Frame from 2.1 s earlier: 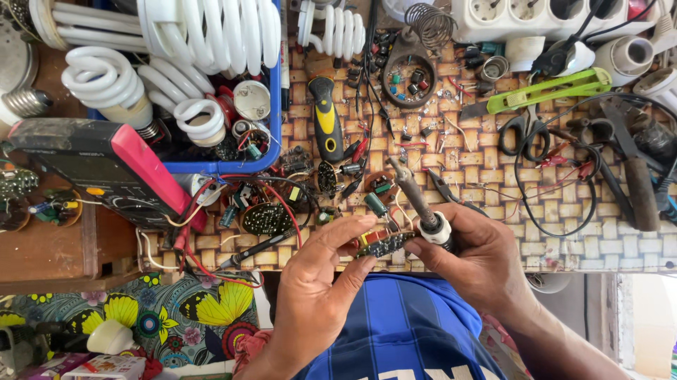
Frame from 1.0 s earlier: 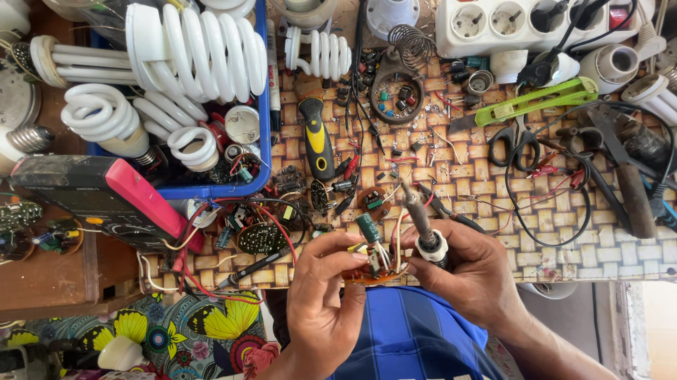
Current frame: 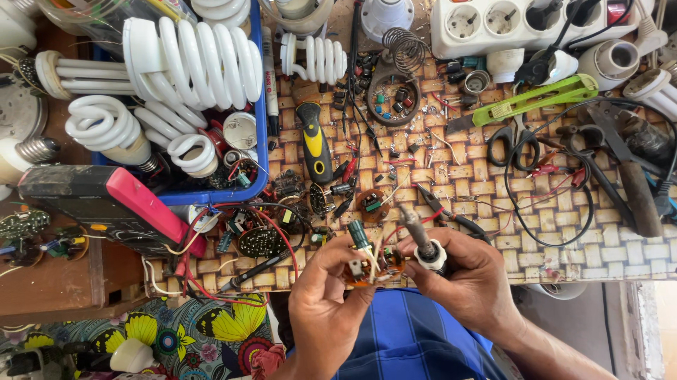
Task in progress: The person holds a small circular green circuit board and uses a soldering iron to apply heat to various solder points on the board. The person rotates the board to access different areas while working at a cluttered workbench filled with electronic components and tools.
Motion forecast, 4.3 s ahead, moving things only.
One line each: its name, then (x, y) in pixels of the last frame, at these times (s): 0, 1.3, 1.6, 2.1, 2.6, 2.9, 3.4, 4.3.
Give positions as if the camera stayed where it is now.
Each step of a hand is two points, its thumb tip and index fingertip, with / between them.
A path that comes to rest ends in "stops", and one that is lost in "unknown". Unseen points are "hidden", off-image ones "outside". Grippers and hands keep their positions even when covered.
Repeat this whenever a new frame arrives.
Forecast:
small round green circuit board: (374, 270) (375, 270) (372, 268) (378, 264) (379, 261) (375, 259) (358, 249) (295, 255)
soldering iron with white collar: (426, 247) (440, 251) (438, 255) (442, 241) (434, 224) (426, 222) (415, 229) (420, 252)
left hand: (375, 280)/(361, 263) (378, 283)/(357, 257) (378, 279)/(354, 254) (383, 280)/(342, 234) (408, 283)/(357, 234) (403, 278)/(359, 228) (381, 256)/(345, 220) (314, 254)/(278, 233)
right hand: (405, 267)/(407, 257) (409, 268)/(412, 262) (404, 273)/(411, 262) (411, 263)/(415, 257) (408, 258)/(414, 256) (403, 257)/(408, 254) (401, 263)/(399, 252) (429, 268)/(435, 237)

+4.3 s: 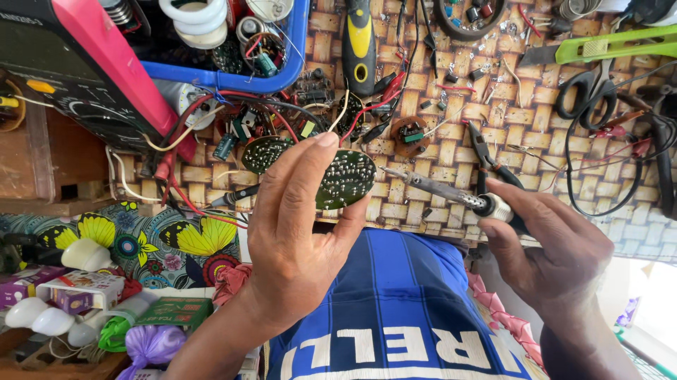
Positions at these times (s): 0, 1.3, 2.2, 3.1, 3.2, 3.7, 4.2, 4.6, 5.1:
small round green circuit board: (341, 179) (347, 186) (351, 186) (354, 185) (353, 184) (354, 187) (354, 189) stops
soldering iron with white collar: (474, 202) (475, 203) (481, 203) (489, 208) stops
left hand: (360, 183)/(327, 146) (368, 190)/(340, 152) (366, 186)/(349, 149) (377, 194)/(346, 148) (376, 194)/(346, 146) (375, 192)/(350, 150) (375, 193)/(351, 153) (384, 196)/(352, 155) (387, 200)/(355, 158)
right hand: (486, 222)/(495, 187) (479, 217)/(494, 191) (490, 219)/(497, 191) (495, 222)/(506, 193) (495, 221)/(505, 194) (490, 219)/(506, 190) (490, 223)/(514, 192) (493, 223)/(512, 195) (489, 223)/(508, 196)

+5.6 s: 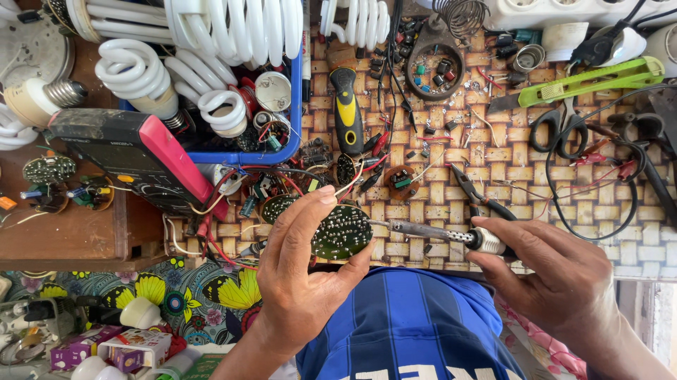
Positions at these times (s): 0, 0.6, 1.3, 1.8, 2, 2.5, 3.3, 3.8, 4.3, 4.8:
soldering iron with white collar: (467, 237) (470, 238) (466, 236) (468, 233) (470, 235) (473, 234) (474, 232) (476, 234) stops
left hand: (369, 237)/(330, 206) (358, 230)/(323, 202) (357, 231)/(329, 201) (358, 228)/(336, 198) (360, 227)/(337, 199) (361, 226)/(338, 200) (364, 229)/(339, 195) (363, 229)/(345, 196) (364, 229)/(349, 196) (363, 231)/(350, 196)
right hand: (468, 253)/(482, 225) (476, 254)/(485, 227) (471, 249)/(482, 223) (473, 247)/(485, 224) (474, 247)/(487, 222) (476, 248)/(490, 222) (478, 249)/(492, 221) (480, 249)/(492, 220) stops

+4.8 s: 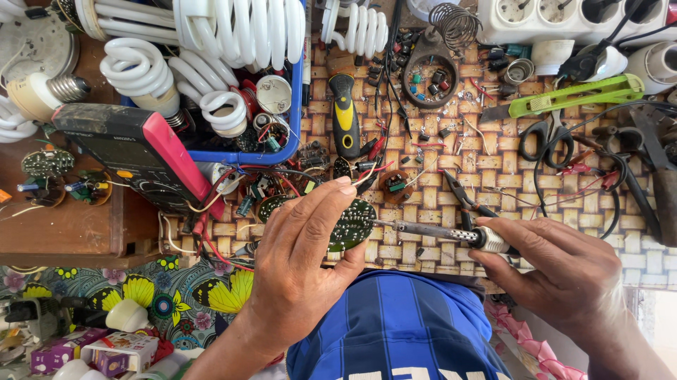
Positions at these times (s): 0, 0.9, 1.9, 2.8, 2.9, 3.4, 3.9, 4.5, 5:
small round green circuit board: (349, 225) (336, 215) (343, 215) (345, 217) (345, 217) (348, 217) (349, 218) (346, 219) (343, 219)
soldering iron with white collar: (472, 236) (464, 236) (456, 239) (458, 236) (457, 234) (464, 234) stops
left hand: (359, 230)/(348, 194) (369, 225)/(331, 178) (361, 218)/(329, 191) (357, 221)/(335, 191) (358, 222)/(337, 190) stops
right hand: (474, 249)/(487, 225) (471, 254)/(476, 224) (462, 255)/(468, 228) (463, 246)/(473, 224) (463, 247)/(472, 222) (469, 247)/(479, 222) (470, 249)/(486, 223) stops

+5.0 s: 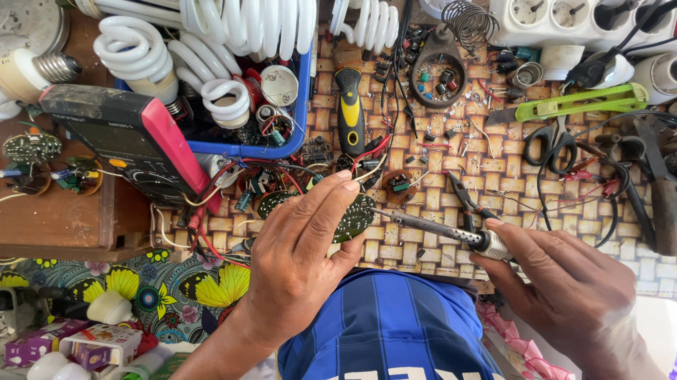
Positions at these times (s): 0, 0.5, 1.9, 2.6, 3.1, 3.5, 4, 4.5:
small round green circuit board: (352, 217) (349, 216) (351, 221) (347, 219) (341, 210) (347, 209) stops
soldering iron with white collar: (475, 240) (472, 237) (472, 238) (470, 235) (467, 230) (464, 230) (458, 241) (458, 244)
left hand: (360, 221)/(352, 190) (358, 221)/(352, 186) (357, 228)/(354, 189) (364, 233)/(346, 182) (372, 228)/(336, 168) (365, 239)/(337, 171) (368, 224)/(333, 171) (365, 232)/(334, 177)
right hand: (479, 256)/(497, 230) (474, 255)/(491, 226) (478, 251)/(492, 228) (475, 249)/(488, 227) (473, 254)/(477, 225) (476, 252)/(474, 222) (469, 258)/(471, 230) (468, 262)/(474, 234)

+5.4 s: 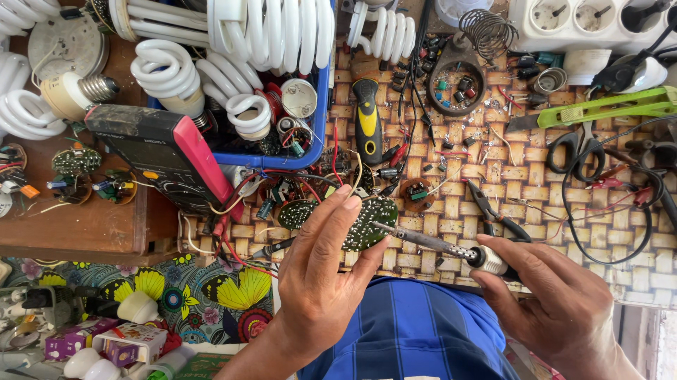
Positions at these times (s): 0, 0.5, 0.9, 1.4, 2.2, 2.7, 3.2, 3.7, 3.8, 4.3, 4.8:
left hand: (386, 235)/(353, 207) (389, 237)/(358, 207) (392, 239)/(359, 207) (391, 237)/(362, 204) (384, 244)/(360, 202) (383, 246)/(361, 203) (384, 246)/(359, 204) (388, 240)/(358, 204) (389, 240)/(360, 204) (395, 244)/(358, 210) (397, 243)/(358, 206)
right hand: (478, 267)/(486, 244) (479, 264)/(489, 241) (482, 266)/(496, 245) (484, 270)/(502, 246) (483, 271)/(500, 245) (485, 268)/(497, 245) (485, 268)/(498, 244) (482, 273)/(498, 249) (485, 272)/(498, 247) (480, 272)/(493, 248) (477, 270)/(491, 251)

